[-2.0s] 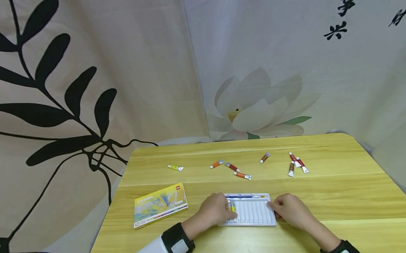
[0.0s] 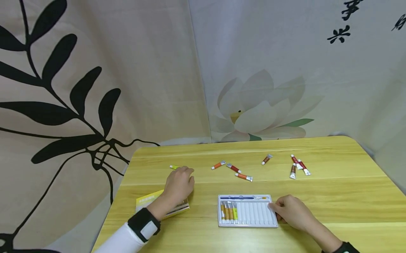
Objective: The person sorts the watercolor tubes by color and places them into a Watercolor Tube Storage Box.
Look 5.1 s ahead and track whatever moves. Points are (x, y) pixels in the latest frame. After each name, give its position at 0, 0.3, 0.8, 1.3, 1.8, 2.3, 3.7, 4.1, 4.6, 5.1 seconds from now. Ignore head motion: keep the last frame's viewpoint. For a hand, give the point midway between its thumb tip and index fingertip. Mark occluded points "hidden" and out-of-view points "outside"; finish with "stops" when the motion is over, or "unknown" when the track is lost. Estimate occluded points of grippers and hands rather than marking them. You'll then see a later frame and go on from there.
yellow paint tube: (176, 167) (176, 167) (180, 168) (180, 168) (186, 171) (196, 174) (237, 214) stops
left hand: (191, 174) (178, 167) (177, 168) (175, 172) (182, 176) (195, 176) (231, 212) (234, 211) stops

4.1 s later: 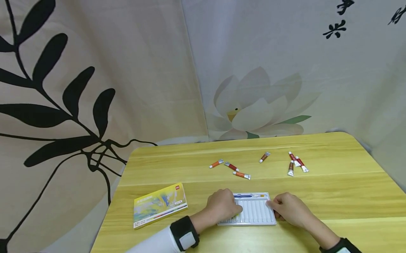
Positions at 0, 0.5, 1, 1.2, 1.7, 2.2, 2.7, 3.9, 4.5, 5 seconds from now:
left hand: (232, 210) (232, 211) (233, 212) (232, 216) (233, 217) (232, 216) (232, 216) (216, 210) (212, 208) (212, 213)

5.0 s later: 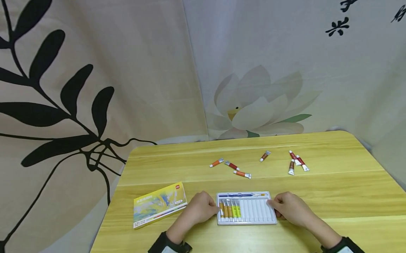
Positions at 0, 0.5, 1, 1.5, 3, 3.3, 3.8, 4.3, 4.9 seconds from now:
orange paint tube: (216, 162) (216, 162) (216, 162) (216, 162) (216, 163) (215, 167) (220, 181) (237, 200) (241, 210)
left hand: (213, 212) (212, 212) (212, 212) (212, 209) (214, 168) (212, 170) (218, 181) (232, 205) (237, 209)

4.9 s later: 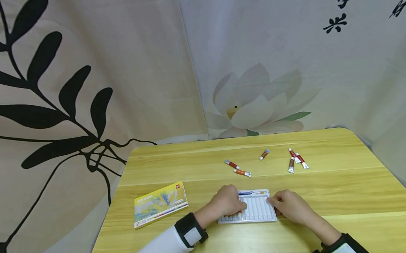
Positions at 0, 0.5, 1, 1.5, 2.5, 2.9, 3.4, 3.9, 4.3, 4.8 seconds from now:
left hand: (237, 208) (239, 209) (236, 209) (235, 213) (237, 213) (238, 213) (238, 214) (230, 207) (212, 206) (211, 209)

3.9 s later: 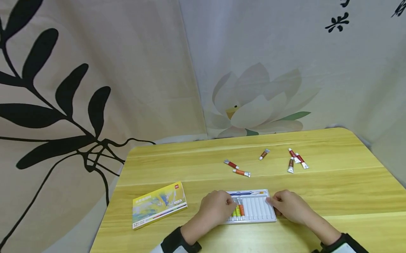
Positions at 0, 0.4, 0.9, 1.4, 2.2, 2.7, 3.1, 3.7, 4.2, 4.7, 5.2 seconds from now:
orange paint tube: (241, 172) (241, 172) (241, 172) (241, 172) (241, 172) (240, 172) (247, 175) (248, 174) (249, 174) (250, 171) (248, 191)
left hand: (229, 208) (212, 206) (210, 210) stops
right hand: (268, 204) (268, 204) (268, 203) (267, 203) (245, 169) (240, 174) (246, 173) (248, 176) (247, 177) (248, 175) (247, 196)

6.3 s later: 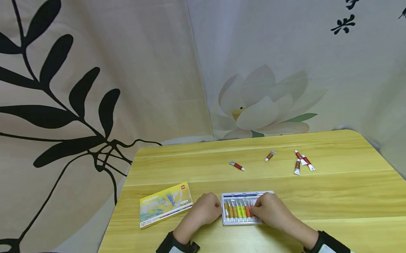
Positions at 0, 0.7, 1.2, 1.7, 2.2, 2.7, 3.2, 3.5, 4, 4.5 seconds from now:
right hand: (250, 212) (251, 213) (251, 215) (251, 215) (251, 215) (251, 215) (251, 215) (248, 208) (240, 174) (233, 168)

